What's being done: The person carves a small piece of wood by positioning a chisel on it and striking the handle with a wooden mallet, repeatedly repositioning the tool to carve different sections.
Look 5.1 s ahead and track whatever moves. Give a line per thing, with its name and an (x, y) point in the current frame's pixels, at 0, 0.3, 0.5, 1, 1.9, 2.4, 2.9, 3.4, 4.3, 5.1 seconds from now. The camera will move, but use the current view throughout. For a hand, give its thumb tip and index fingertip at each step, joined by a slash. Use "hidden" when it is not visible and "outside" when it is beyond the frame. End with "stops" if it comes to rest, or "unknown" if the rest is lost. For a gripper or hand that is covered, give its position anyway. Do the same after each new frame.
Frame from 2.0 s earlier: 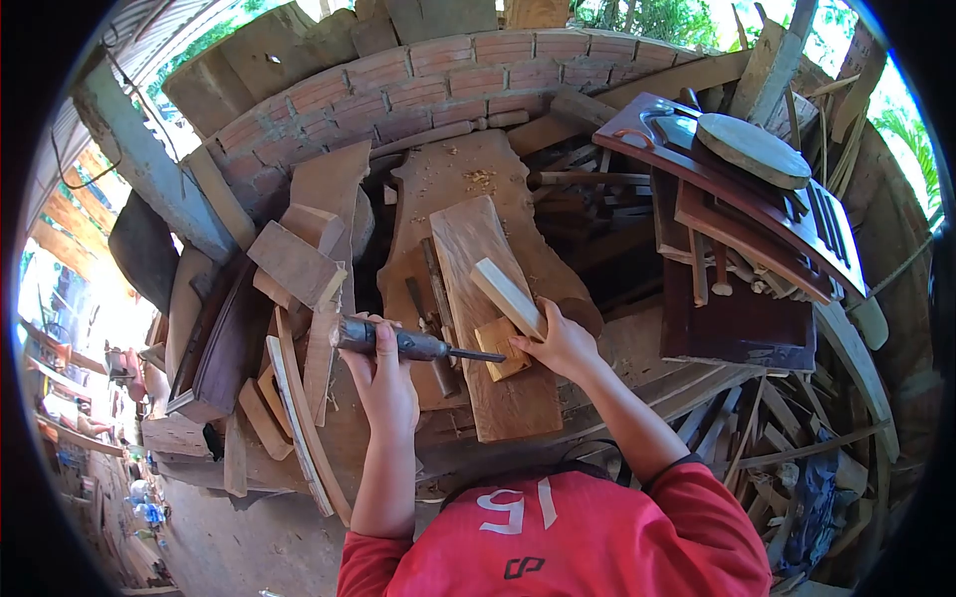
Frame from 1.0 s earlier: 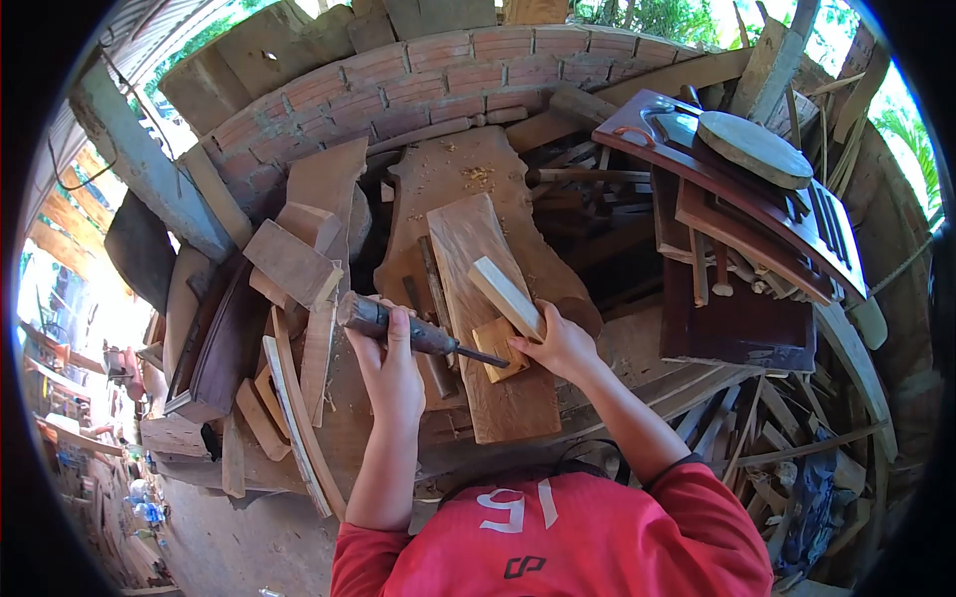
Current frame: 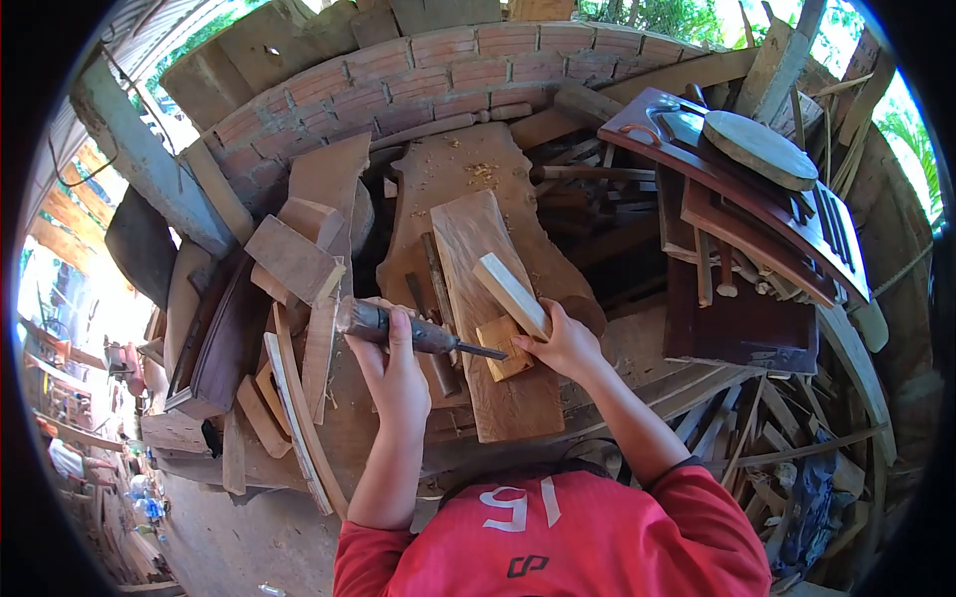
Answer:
wooden-handled chisel: (421, 334) (424, 336) (427, 336) (444, 314) (475, 295) (501, 305) (515, 325) (537, 366) (559, 379) (552, 377)
pale wooden bar mallet: (512, 294) (513, 294) (513, 295) (513, 294) (523, 297) (546, 288) (586, 329) (835, 381) (814, 579) (592, 393)
small yellowish slotted wood block: (505, 346) (506, 347) (504, 347) (506, 349) (503, 363) (466, 371) stops
left hand: (396, 316)/(377, 303) (399, 321)/(380, 306) (411, 321)/(388, 307) (474, 294)/(447, 280) (503, 290)/(486, 276) (527, 310)/(508, 284) (543, 336)/(530, 311) (563, 383)/(548, 345) (572, 401)/(566, 362) (570, 395)/(567, 359)
right hand: (517, 340)/(547, 300) (517, 340)/(547, 300) (517, 339)/(547, 300) (517, 340)/(548, 300) (517, 341)/(549, 303) (550, 315)/(567, 297) (630, 417)/(659, 335) (757, 498)/(771, 394) outside/(820, 509) (598, 498)/(661, 441)

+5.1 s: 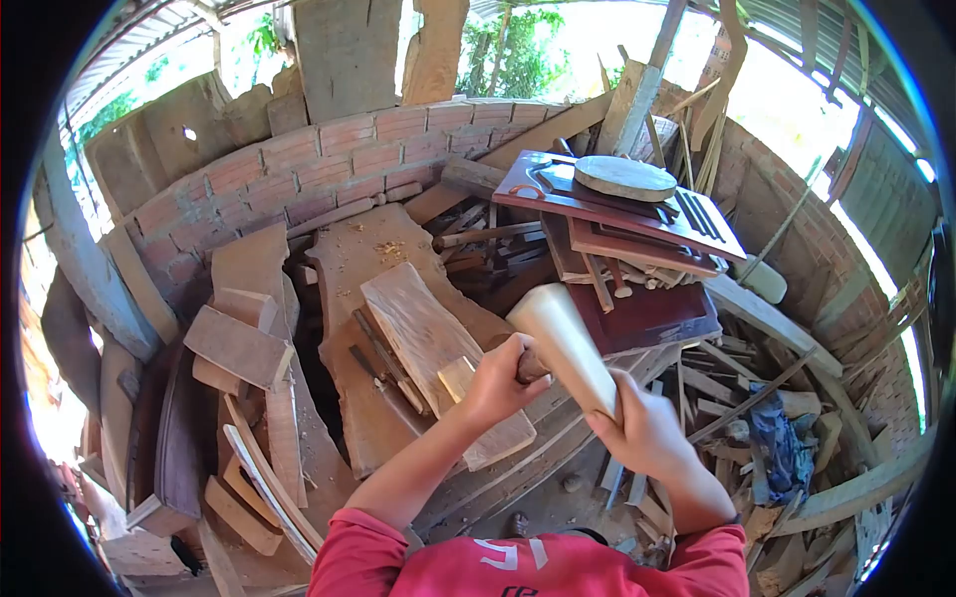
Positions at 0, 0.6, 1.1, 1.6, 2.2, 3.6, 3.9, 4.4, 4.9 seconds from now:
wooden-handled chisel: (529, 366) (529, 369) (431, 327) (429, 324) (504, 310) (521, 330) (516, 330) (503, 329) (502, 337)
pale wooden bar mallet: (568, 352) (696, 335) (540, 383) (524, 377) (522, 373) (695, 246) (735, 265) (544, 313) (657, 265)
left hand: (546, 374)/(536, 348) (543, 382)/(535, 352) (449, 315)/(444, 313) (448, 315)/(443, 311) (522, 315)/(508, 309) (538, 343)/(523, 326) (529, 341)/(516, 323) (520, 338)/(508, 323) (521, 345)/(508, 328)
right hand: (605, 414)/(624, 369) (685, 378)/(669, 361) (539, 405)/(535, 408) (526, 411)/(533, 408) (524, 412)/(533, 408) (648, 309)/(636, 280) (712, 305)/(684, 271) (569, 381)/(581, 341) (670, 325)/(655, 317)

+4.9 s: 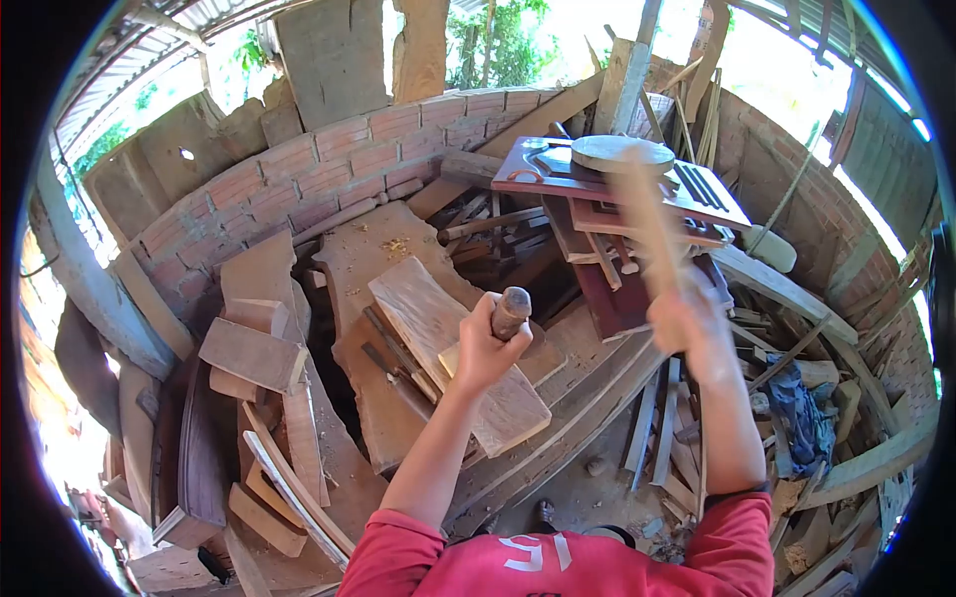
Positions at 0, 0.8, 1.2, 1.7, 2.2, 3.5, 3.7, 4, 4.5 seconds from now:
wooden-handled chisel: (506, 318) (516, 323) (510, 320) (421, 309) (413, 323) (444, 301) (452, 308) (436, 331) (422, 327)
pale wooden bar mallet: (653, 231) (663, 244) (609, 270) (548, 353) (528, 361) (533, 358) stops
left hand: (525, 325)/(511, 309) (533, 329)/(522, 319) (527, 327)/(513, 313) (440, 297)/(432, 294) (387, 289)/(386, 287) (454, 290)/(438, 274) (467, 305)/(448, 282) (438, 327)/(415, 302) (411, 316)/(386, 296)
right hand: (670, 290)/(656, 285) (663, 322)/(651, 287) (614, 328)/(611, 308) (556, 372)/(536, 383) (537, 383)/(522, 392) stops

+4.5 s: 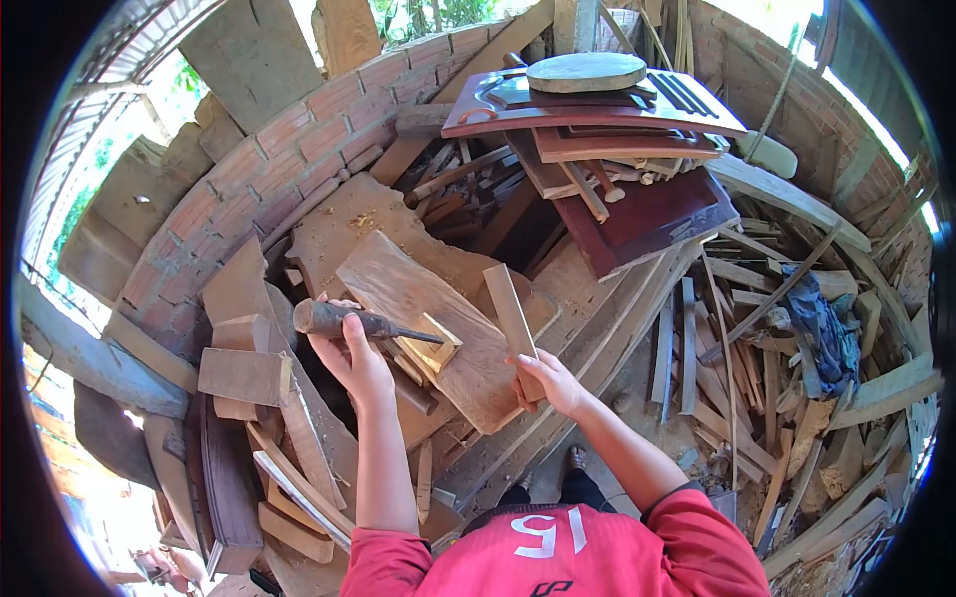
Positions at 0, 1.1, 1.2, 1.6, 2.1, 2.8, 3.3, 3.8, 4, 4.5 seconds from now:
wooden-handled chisel: (366, 324) (392, 284) (399, 276) (447, 259) (433, 258) (432, 271) (434, 267) (435, 266) (415, 269) (400, 280)
pale wooden bar mallet: (512, 327) (512, 326) (509, 321) (625, 51) (476, 218) (453, 232) (467, 170) (603, 51) (471, 201) (514, 298)
left hand: (348, 316)/(321, 299) (415, 271)/(388, 267) (423, 266)/(397, 263) (464, 262)/(442, 248) (453, 261)/(433, 256) (452, 266)/(426, 249) (453, 266)/(429, 259) (452, 270)/(429, 253) (439, 276)/(414, 258) (422, 276)/(397, 266)
right hand: (523, 354)/(511, 362) (523, 355)/(509, 364) (522, 347)/(518, 347) (619, 103)/(567, 106) (513, 276)/(519, 230) (504, 300)/(511, 240) (517, 205)/(533, 190) (590, 109)/(547, 110) (519, 256)/(541, 226) (527, 326)/(553, 313)

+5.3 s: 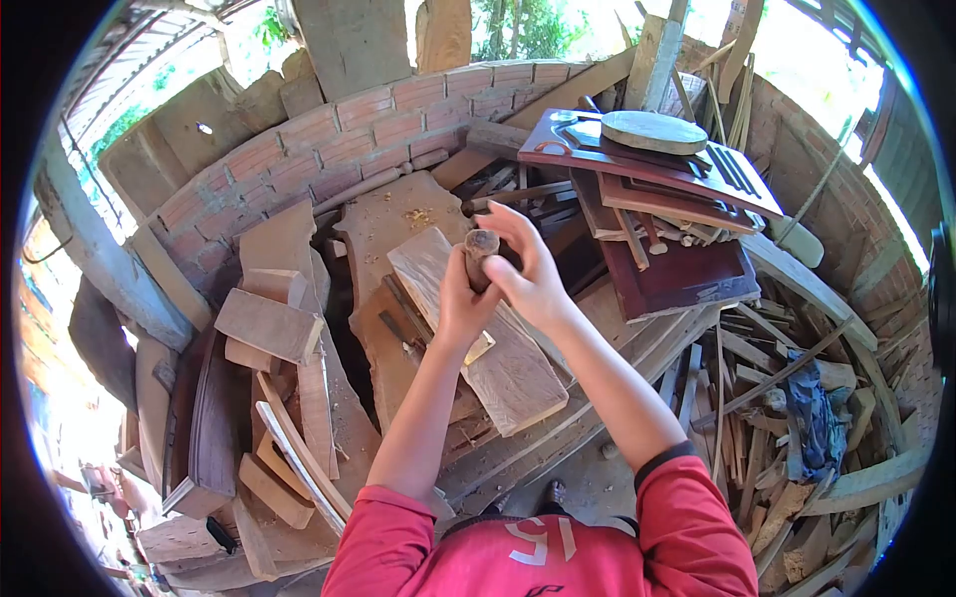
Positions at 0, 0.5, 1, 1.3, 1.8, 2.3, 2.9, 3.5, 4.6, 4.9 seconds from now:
wooden-handled chisel: (478, 263) (505, 275) (529, 285) (535, 290) (524, 267) (512, 254) (487, 241) (460, 235) (483, 227) (491, 231)
pale wooden bar mallet: (553, 352) (553, 352) (553, 352) (553, 352) (553, 352) (553, 352) (553, 352) (553, 352) (685, 88) (521, 174)
small yellowish slotted wood block: (476, 346) hidden hidden hidden hidden (460, 324) (475, 321) stops
right hand: (491, 252)/(498, 206) (533, 205)/(525, 204) (543, 243)/(546, 253) (557, 253)/(553, 266) (530, 232)/(533, 241) (498, 234)/(506, 239) (464, 240)/(477, 247) (506, 323)/(491, 276) (655, 123)/(648, 95) (564, 196)/(561, 182)

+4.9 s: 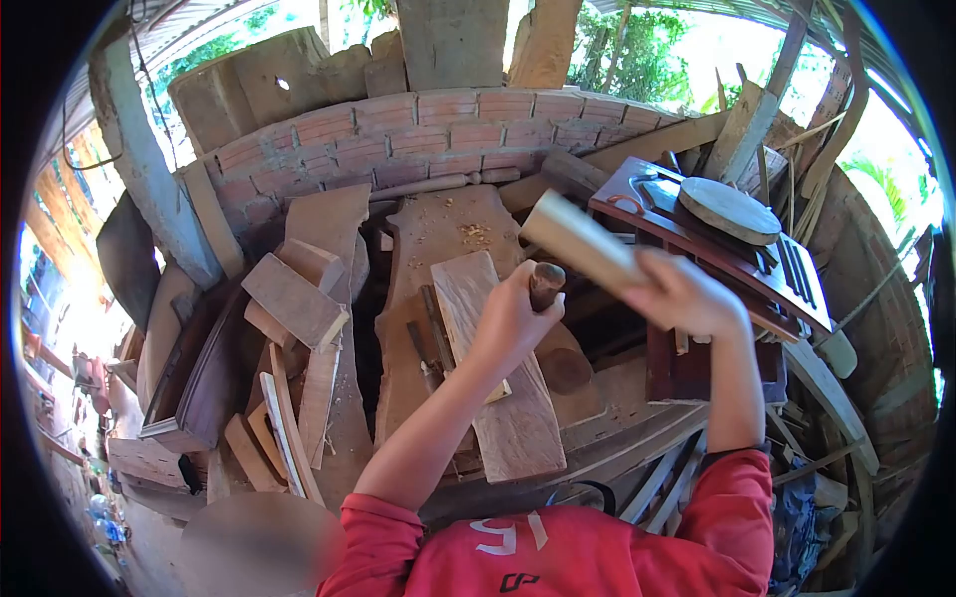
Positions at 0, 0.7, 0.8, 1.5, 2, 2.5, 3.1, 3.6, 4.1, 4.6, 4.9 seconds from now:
wooden-handled chisel: (541, 293) (542, 295) (540, 295) (542, 298) (537, 296) (536, 297) (541, 297) (530, 314) (542, 323) (552, 330) (560, 336)
pale wooden bar mallet: (589, 246) (571, 236) (575, 232) (564, 261) (683, 178) (682, 216) (568, 358) (573, 376) stops
small yellowish slotted wood block: (497, 390) (497, 390) (497, 390) (497, 390) (497, 390) (497, 390) (497, 390) (497, 390) (484, 373) hidden hidden
left hand: (559, 300)/(547, 285) (557, 301)/(543, 285) (550, 297)/(540, 284) (555, 308)/(545, 292) (552, 305)/(543, 289) (557, 304)/(541, 295) (563, 302)/(545, 296) (550, 340)/(533, 279) (504, 400)/(466, 345) unknown
right hand: (626, 284)/(628, 263) (610, 299)/(607, 272) (614, 275)/(607, 240) (603, 318)/(608, 273) (678, 239)/(658, 204) (663, 256)/(659, 235) (576, 390)/(596, 377) (529, 291)/(523, 279) (589, 276)/(567, 277) (626, 280)/(604, 284) (629, 291)/(610, 297)

